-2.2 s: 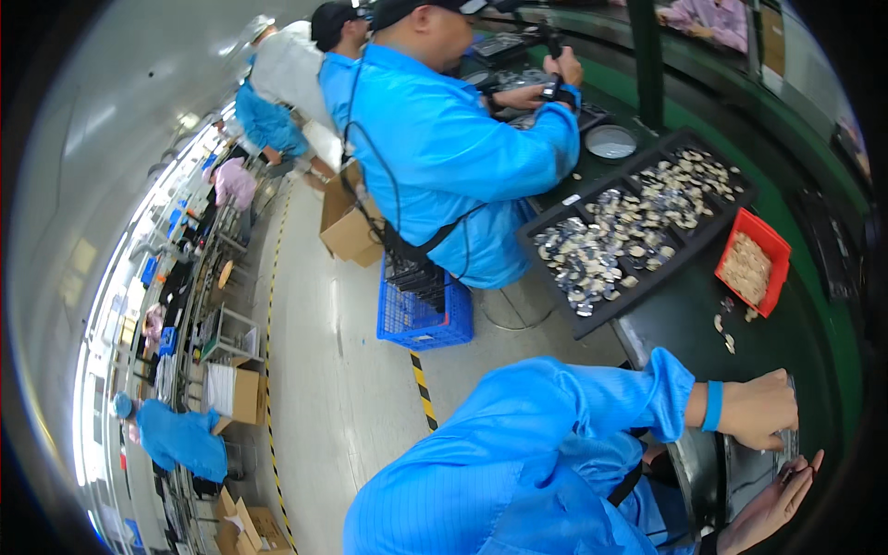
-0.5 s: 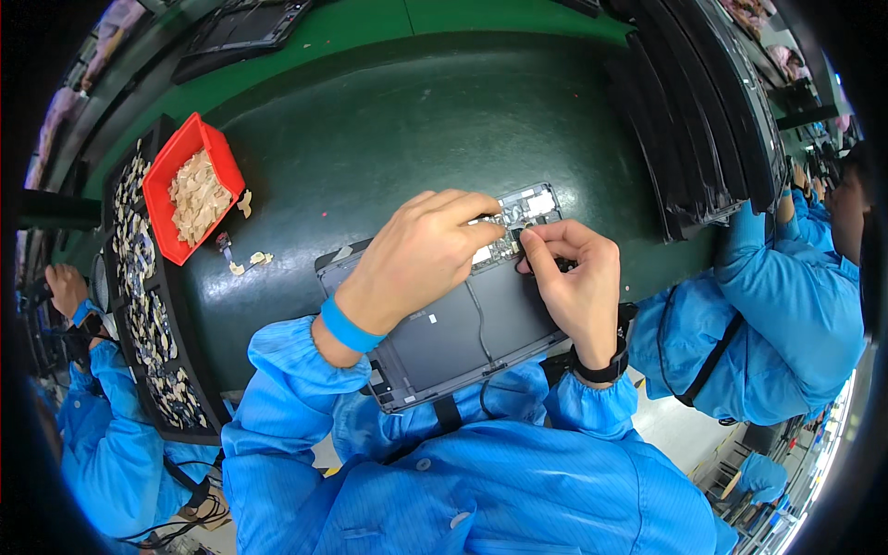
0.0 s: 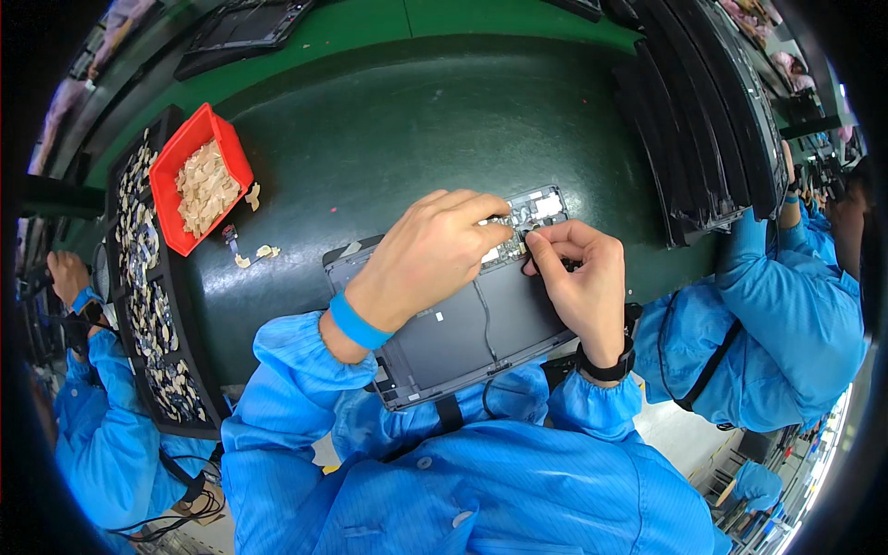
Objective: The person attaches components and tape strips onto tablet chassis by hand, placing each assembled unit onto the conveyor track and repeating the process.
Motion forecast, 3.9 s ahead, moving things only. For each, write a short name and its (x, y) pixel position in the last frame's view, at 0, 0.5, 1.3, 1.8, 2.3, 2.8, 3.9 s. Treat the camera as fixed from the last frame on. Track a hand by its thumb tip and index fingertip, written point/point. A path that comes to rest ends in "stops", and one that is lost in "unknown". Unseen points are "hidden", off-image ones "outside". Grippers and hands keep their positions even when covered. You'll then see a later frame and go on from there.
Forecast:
open gray tablet chassis: (451, 302) (482, 290) (489, 257) (467, 292) (456, 300) (454, 301) (461, 302)
left hand: (471, 243)/(505, 233) (522, 245)/(533, 237) (537, 212)/(530, 200) (500, 246)/(503, 241) (472, 243)/(508, 232) (472, 246)/(506, 233) (487, 248)/(513, 237)
right hand: (534, 238)/(533, 240) (560, 226)/(556, 232) (558, 200)/(559, 195) (541, 219)/(537, 224) (537, 238)/(535, 244) (536, 241)/(537, 247) (552, 243)/(551, 238)

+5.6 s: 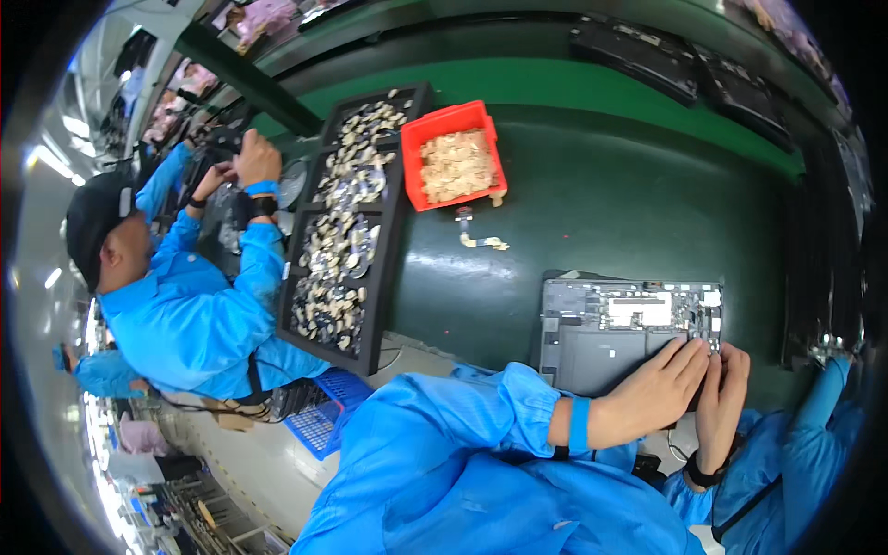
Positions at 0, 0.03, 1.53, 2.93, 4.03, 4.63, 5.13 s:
open gray tablet chassis: (745, 100) (745, 100) (627, 44) (650, 244) (636, 252) stops
small black flex cable: (469, 236) (469, 236) (469, 236) (537, 343) (514, 353) (586, 324) (590, 341)
left hand: (676, 409)/(703, 356) (679, 402)/(707, 353) (563, 352)/(563, 297) (530, 380)/(548, 361) (514, 389)/(532, 371) (583, 334)/(578, 312) (568, 338)/(570, 315)
right hand: (718, 359)/(717, 347) (717, 359)/(716, 347) (664, 65)/(698, 101) (730, 295)/(751, 268) (629, 367)/(622, 361) (572, 350)/(589, 313) (595, 358)/(582, 326)

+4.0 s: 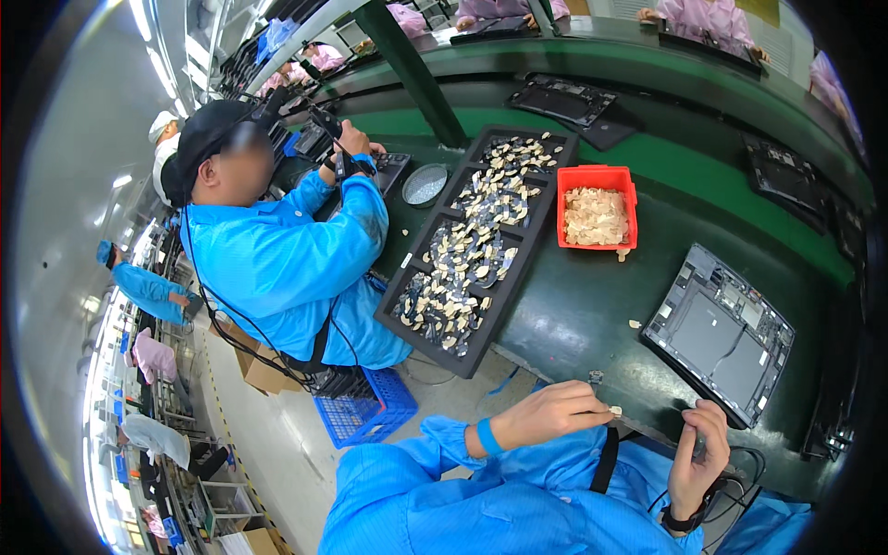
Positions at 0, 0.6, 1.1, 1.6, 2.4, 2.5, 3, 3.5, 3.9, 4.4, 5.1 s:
open gray tablet chassis: (719, 333) (719, 333) (719, 333) (719, 333) (719, 333) (719, 333) (719, 333) (719, 333) (719, 333) (719, 333) (689, 419)
small black flex cable: (602, 393) (672, 378) (674, 391) (672, 387) hidden hidden hidden hidden hidden (777, 421) (756, 405)
left hand: (588, 427)/(610, 414) (665, 388)/(667, 368) (655, 387)/(662, 368) (664, 388)/(669, 373) (683, 384)/(681, 376) (679, 383)/(677, 376) (674, 384)/(667, 375) (660, 235)/(648, 239) (729, 367)/(716, 367) (743, 397)/(760, 360) (701, 408)/(734, 390)
right hand: (689, 427)/(687, 420) (651, 400)/(676, 370) (672, 408)/(668, 379) (679, 398)/(679, 374) (708, 362)/(700, 359) (705, 366)/(695, 363) (695, 376)/(690, 363) (734, 334)/(734, 312) (751, 356)/(747, 336) (776, 427)/(777, 422) (752, 404)/(754, 393)

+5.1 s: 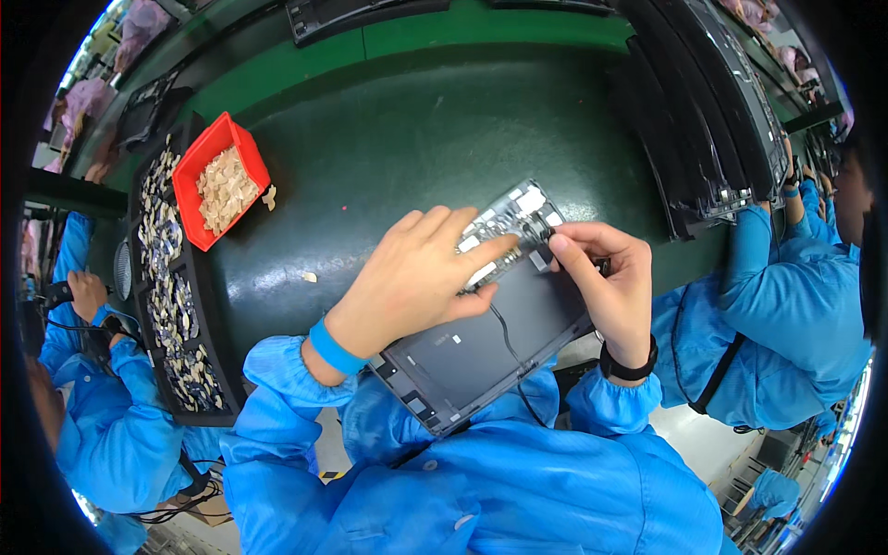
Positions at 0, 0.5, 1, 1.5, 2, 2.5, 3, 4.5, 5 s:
open gray tablet chassis: (472, 312) (479, 309) (480, 309) (480, 310) (480, 309) (480, 310) (473, 330) (516, 289) (492, 307)
small black flex cable: (558, 244) (542, 248) (537, 249) (535, 250) (535, 251) (535, 252) hidden hidden (582, 254)
left hand: (484, 285)/(512, 242) (483, 293)/(499, 258) (485, 296)/(497, 261) (486, 297)/(498, 262) (488, 295)/(500, 260) (491, 296)/(503, 262) (505, 293)/(506, 256) (599, 252)/(581, 247) (547, 284)/(560, 268)
right hand: (553, 242)/(550, 225) (536, 244)/(534, 240) (535, 244)/(534, 242) (535, 246)/(531, 245) (535, 247)/(532, 244) (534, 248)/(531, 245) (539, 244)/(538, 240) (626, 206)/(620, 186) (608, 216)/(604, 208)

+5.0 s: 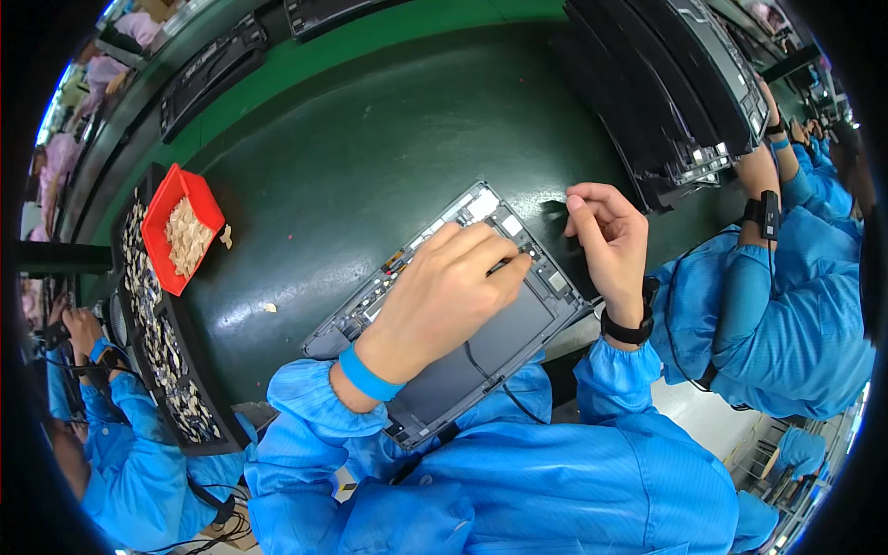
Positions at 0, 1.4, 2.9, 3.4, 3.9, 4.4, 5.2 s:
open gray tablet chassis: (451, 316) (452, 308) outside hidden hidden hidden hidden
open gray tablet chassis: (211, 75) (211, 75) (211, 75) (211, 75) (124, 150) (358, 109) (386, 239)
small black flex cable: (541, 247) (539, 226) hidden hidden hidden hidden hidden
left hand: (508, 284)/(518, 266) (532, 261)/(534, 246) (318, 347)/(296, 317) (325, 351)/(315, 320) (327, 360)/(308, 325) (166, 331)/(160, 329) (210, 290)/(206, 277)
right hand: (570, 200)/(565, 192) (555, 213)/(552, 204) outside outside (175, 49)/(181, 52) (496, 55)/outside (223, 317)/(214, 275)

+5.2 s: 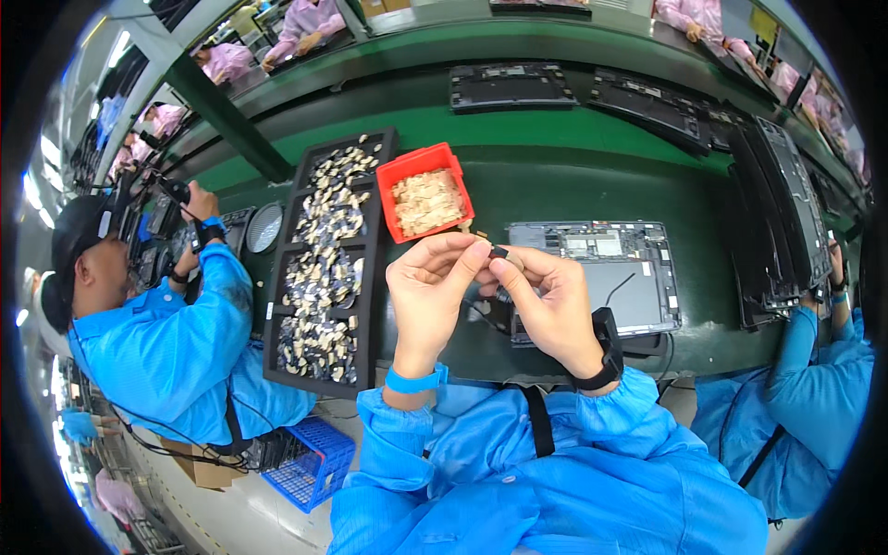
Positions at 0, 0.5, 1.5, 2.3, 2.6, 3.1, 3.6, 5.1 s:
open gray tablet chassis: (594, 280) (594, 280) (594, 280) (594, 280) (594, 280) (594, 315) (588, 316) (603, 315)
small black flex cable: (495, 254) (514, 248) (521, 255) (550, 248) (692, 301) (649, 282) (639, 284) (673, 293)
left hand: (479, 248)/(474, 237) (505, 248)/(505, 230) (511, 259)/(513, 238) (547, 264)/(554, 259) (631, 269)/(634, 233) (620, 297)/(626, 274) (614, 303)/(619, 280) (661, 302)/(664, 292)
right hand: (488, 271)/(481, 240) (525, 251)/(507, 239) (525, 263)/(509, 260) (556, 252)/(548, 235) (700, 287)/(695, 263) (652, 273)/(651, 274) (642, 275)/(640, 280) (694, 281)/(692, 277)

